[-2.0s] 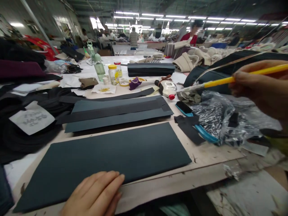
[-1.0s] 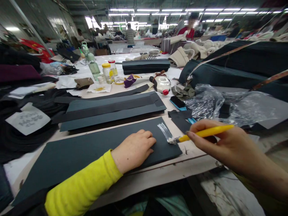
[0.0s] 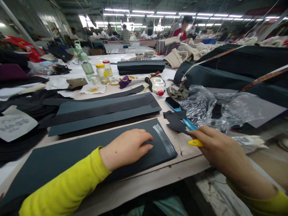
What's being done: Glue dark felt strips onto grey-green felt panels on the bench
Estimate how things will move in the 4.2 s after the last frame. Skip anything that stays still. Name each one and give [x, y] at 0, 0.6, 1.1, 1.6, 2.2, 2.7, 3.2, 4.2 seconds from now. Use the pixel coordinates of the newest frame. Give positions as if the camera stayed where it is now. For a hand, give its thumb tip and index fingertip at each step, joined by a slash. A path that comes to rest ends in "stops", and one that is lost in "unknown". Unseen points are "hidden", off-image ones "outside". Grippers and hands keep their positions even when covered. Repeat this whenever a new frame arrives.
yellow-handled glue brush: [220, 142] [209, 160] [199, 157] [196, 151] [193, 152] [126, 149] [35, 145] hidden
short dark felt strip: [176, 122] [166, 140] [162, 137] [161, 135] [161, 137] [157, 139] hidden [161, 137]
left hand: [153, 147]/[154, 144] [162, 131]/[162, 121] [159, 127]/[161, 118] [158, 126]/[161, 118] [160, 126]/[160, 123] [154, 168]/[153, 149] [44, 208]/[47, 196] [46, 204]/[51, 193]
right hand: [201, 138]/[190, 135] [189, 160]/[176, 151] [182, 154]/[170, 148] [179, 149]/[168, 146] [169, 149]/[166, 148] unknown

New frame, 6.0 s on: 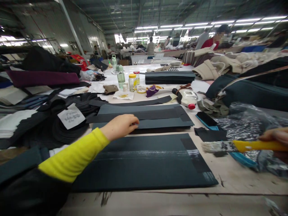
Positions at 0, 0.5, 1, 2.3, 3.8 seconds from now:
yellow-handled glue brush: hidden hidden [270, 129] [222, 163] [215, 161]
long dark felt strip: [140, 115] [130, 116] [131, 117] [138, 153] [137, 155]
left hand: [137, 126]/[138, 125] [158, 117]/[157, 116] [159, 116]/[158, 117] [105, 148]/[109, 141] [110, 154]/[115, 148]

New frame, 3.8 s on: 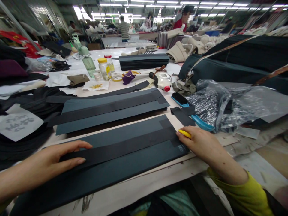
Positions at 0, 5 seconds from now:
yellow-handled glue brush: [186, 134] [199, 158]
right hand: [179, 133]/[180, 136] [199, 157]/[180, 146]

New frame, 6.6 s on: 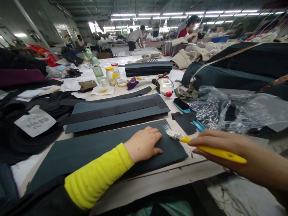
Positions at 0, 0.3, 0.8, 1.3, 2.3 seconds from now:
yellow-handled glue brush: [205, 148] [212, 143] [220, 138] [207, 142] [223, 158]
short dark felt strip: [184, 124] [184, 124] [183, 122] [184, 126] [177, 132]
left hand: [163, 153]/[162, 140] [163, 153]/[161, 140] [162, 153]/[161, 140] [163, 152]/[161, 140] [176, 128]/[176, 128]

